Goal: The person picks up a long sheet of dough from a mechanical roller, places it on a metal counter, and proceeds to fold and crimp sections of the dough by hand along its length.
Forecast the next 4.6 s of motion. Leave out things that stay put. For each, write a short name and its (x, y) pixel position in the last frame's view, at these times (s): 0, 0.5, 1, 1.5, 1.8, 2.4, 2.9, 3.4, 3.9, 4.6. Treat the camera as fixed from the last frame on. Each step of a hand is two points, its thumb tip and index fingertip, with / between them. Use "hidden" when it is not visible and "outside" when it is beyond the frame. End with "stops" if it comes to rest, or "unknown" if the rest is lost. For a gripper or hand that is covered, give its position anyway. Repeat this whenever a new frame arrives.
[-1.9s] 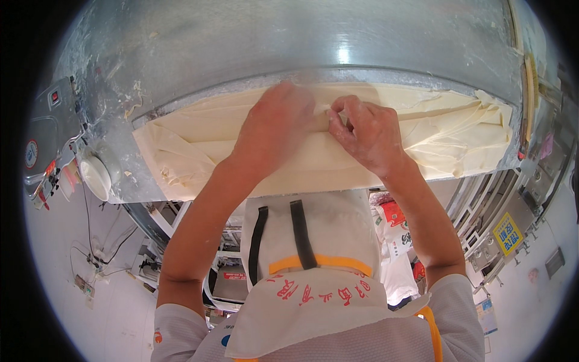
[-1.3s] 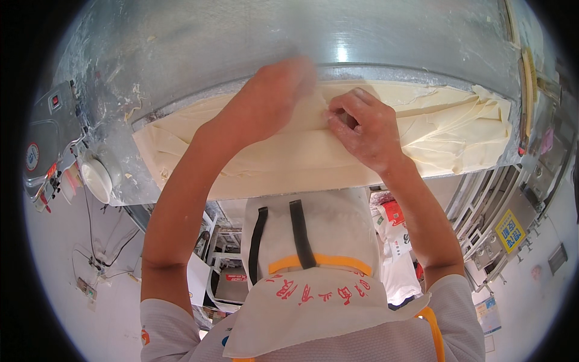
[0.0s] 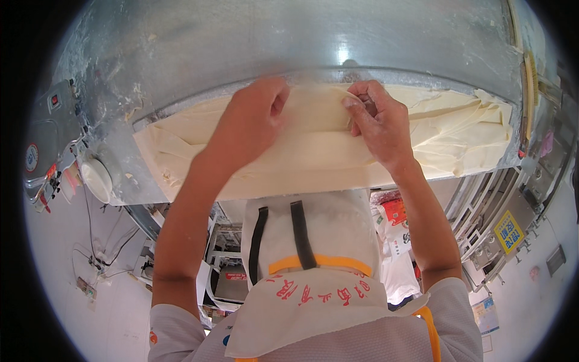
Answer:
long pale dough sheet: (321, 139) (318, 139) (315, 137) (309, 139) (308, 138) (302, 138) (296, 140) stops
left hand: (286, 113)/(277, 104) (276, 95)/(270, 86) (271, 118)/(261, 109) (260, 98)/(254, 89) (254, 117)/(244, 106) (242, 116)/(233, 103) (229, 100)/(221, 95) (222, 117)/(212, 110) (210, 111)/(204, 105) (198, 105)/(195, 100)

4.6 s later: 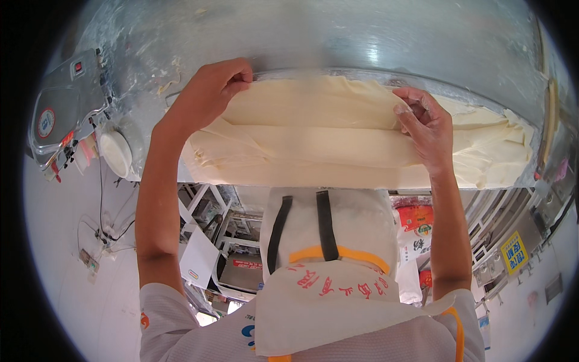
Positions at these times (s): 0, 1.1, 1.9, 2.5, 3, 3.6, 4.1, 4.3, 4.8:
long pale dough sheet: (339, 133) (352, 138) (352, 139) (354, 137) (353, 138) (352, 138) (352, 138) (353, 139) (340, 136)
left hand: (244, 87)/(242, 81) (383, 116)/(377, 113) (374, 117)/(373, 109) (379, 119)/(375, 109) (381, 121)/(377, 112) (382, 121)/(382, 115) (383, 121)/(384, 115) (385, 119)/(388, 110) (357, 154)/(355, 133)
right hand: (399, 106)/(397, 94) (388, 121)/(390, 107) (388, 121)/(395, 107) (393, 117)/(399, 101) (400, 113)/(398, 107) (408, 99)/(407, 86) (413, 85)/(407, 79) (415, 77)/(407, 71) (415, 129)/(411, 119)

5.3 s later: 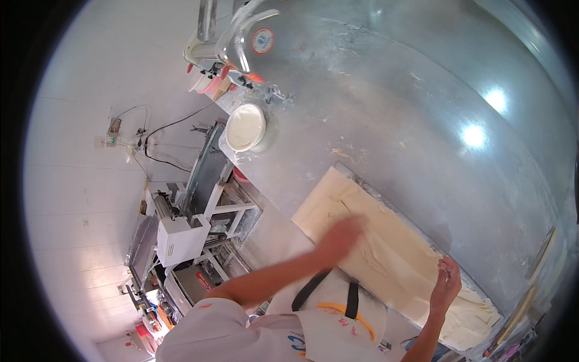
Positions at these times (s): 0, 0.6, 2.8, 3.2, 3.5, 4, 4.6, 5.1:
left hand: (353, 234)/(359, 224) (247, 131)/(248, 128) (375, 247)/(385, 250) (373, 242)/(384, 244) (385, 244)/(396, 238) (378, 251)/(393, 235) (372, 230)/(379, 214) (351, 212)/(356, 207)
right hand: (445, 266)/(446, 259) (405, 262)/(407, 257) (399, 235)/(398, 235) (430, 256)/(428, 255) (441, 256)/(443, 249) (436, 288)/(438, 270) (437, 273)/(445, 262) (409, 249)/(411, 237)

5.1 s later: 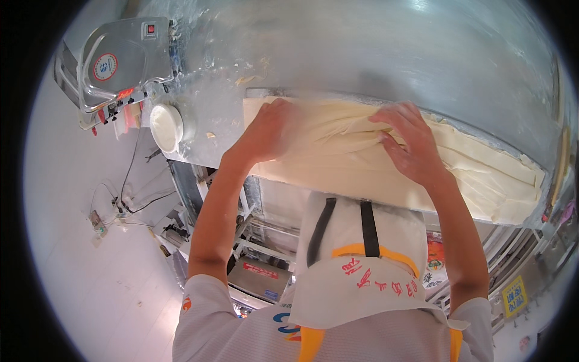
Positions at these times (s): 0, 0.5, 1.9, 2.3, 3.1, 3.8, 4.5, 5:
long pale dough sheet: (385, 157) (351, 147) (347, 148) (349, 150) (353, 149) (359, 150) (364, 152) (370, 152)
left hand: (296, 132)/(298, 123) (278, 117)/(270, 107) (277, 110)/(276, 101) (264, 147)/(279, 144) (277, 145)/(280, 139) (280, 150)/(267, 148) (265, 130)/(265, 132) (269, 115)/(268, 112)
right hand: (388, 136)/(379, 122) (350, 136)/(334, 121) (358, 104)/(349, 86) (371, 148)/(362, 136) (366, 119)/(361, 111) (361, 160)/(361, 150) (398, 138)/(399, 129) (428, 142)/(427, 132)

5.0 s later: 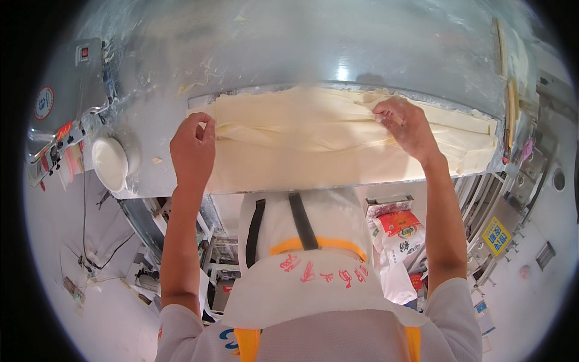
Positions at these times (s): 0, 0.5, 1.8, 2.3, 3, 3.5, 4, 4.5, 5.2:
long pale dough sheet: (330, 138) (347, 136) (371, 137) (382, 139) (393, 137) (392, 137) (387, 138) (385, 138) (403, 139)
left hand: (216, 122)/(215, 119) (327, 108)/(338, 102) (369, 101)/(374, 90) (396, 103)/(408, 106) (402, 96)/(408, 97) (408, 93)/(410, 91) (375, 109)/(381, 106) (400, 112)/(404, 109) (421, 114)/(423, 109)
right hand: (384, 115)/(381, 107) (389, 118)/(384, 111) (416, 96)/(411, 90) (415, 116)/(417, 111) (410, 113)/(417, 108) (424, 98)/(423, 93) (421, 132)/(422, 121) (441, 141)/(445, 123) (466, 153)/(469, 136)

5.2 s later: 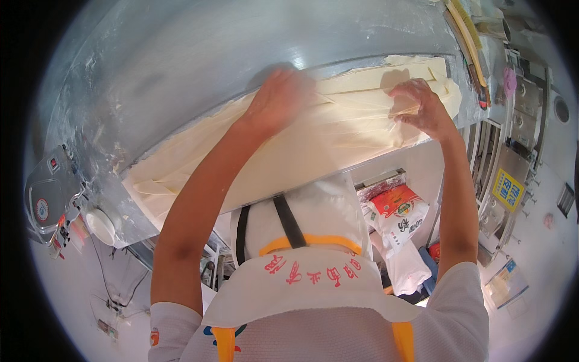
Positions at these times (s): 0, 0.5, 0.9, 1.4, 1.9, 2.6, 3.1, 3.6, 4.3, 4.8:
long pale dough sheet: (291, 136) (346, 117) (352, 117) (363, 113) (368, 112) (370, 112) (375, 110) (379, 109) (376, 108) (346, 116)
left hand: (308, 97)/(305, 90) (317, 100)/(322, 91) (324, 96)/(332, 85) (343, 97)/(354, 88) (365, 90)/(367, 77) (371, 74)/(365, 67) (387, 104)/(391, 90) (386, 110)/(389, 95) (380, 73)/(373, 68) (361, 75)/(348, 76)
right hand: (399, 117)/(395, 94) (416, 109)/(407, 95) (430, 81)/(425, 76) (432, 79)/(439, 76) (434, 62)/(438, 59) (433, 59)/(430, 55) (452, 92)/(442, 80) (448, 81)/(442, 74) (438, 61)/(436, 62) (436, 64)/(435, 63)

